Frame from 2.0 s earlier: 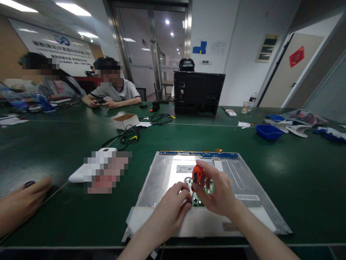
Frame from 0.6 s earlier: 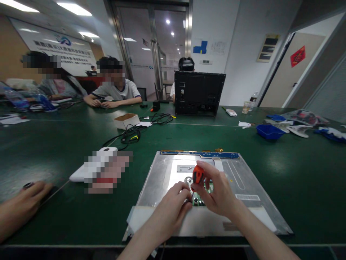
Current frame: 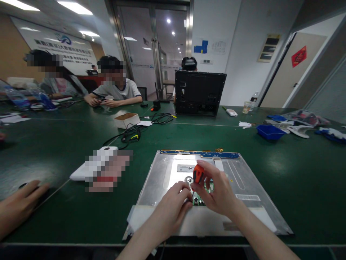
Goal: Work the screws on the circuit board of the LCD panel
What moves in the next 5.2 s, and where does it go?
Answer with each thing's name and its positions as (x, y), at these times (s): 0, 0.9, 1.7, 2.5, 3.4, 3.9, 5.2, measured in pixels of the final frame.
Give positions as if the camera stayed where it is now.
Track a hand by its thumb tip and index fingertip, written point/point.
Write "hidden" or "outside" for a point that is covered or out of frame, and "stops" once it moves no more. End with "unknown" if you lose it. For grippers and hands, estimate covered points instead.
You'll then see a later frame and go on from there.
orange and black screwdriver: (197, 178) (197, 177) (200, 177) (226, 165) (222, 162) (220, 154) (220, 153)
left hand: (187, 204)/(192, 206) (187, 203)/(192, 206) (188, 204)/(193, 204) (181, 186)/(182, 178) (183, 168)/(185, 164) (178, 166)/(178, 168) (207, 177)/(211, 182)
right hand: (196, 184)/(196, 162) (195, 183)/(197, 162) (197, 183)/(199, 162) (223, 161)/(237, 155) (223, 154)/(230, 158) (222, 147)/(226, 153) (224, 146)/(227, 151)

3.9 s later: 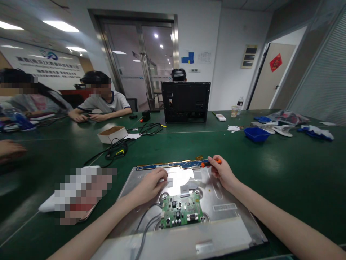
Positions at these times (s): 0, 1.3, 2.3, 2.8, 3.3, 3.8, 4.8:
orange and black screwdriver: (207, 164) (207, 163) (210, 159) (211, 159) (207, 159) (207, 161) (217, 160)
left hand: (165, 181)/(166, 183) (197, 189)/(201, 195) (186, 176)/(187, 179) (192, 186)/(196, 190) (194, 192)/(198, 196) stops
right hand: (208, 157)/(214, 161) (210, 155)/(215, 160) (213, 151)/(217, 156) (214, 151)/(217, 157) (208, 157)/(213, 157) (208, 156)/(211, 159) (220, 152)/(220, 149)

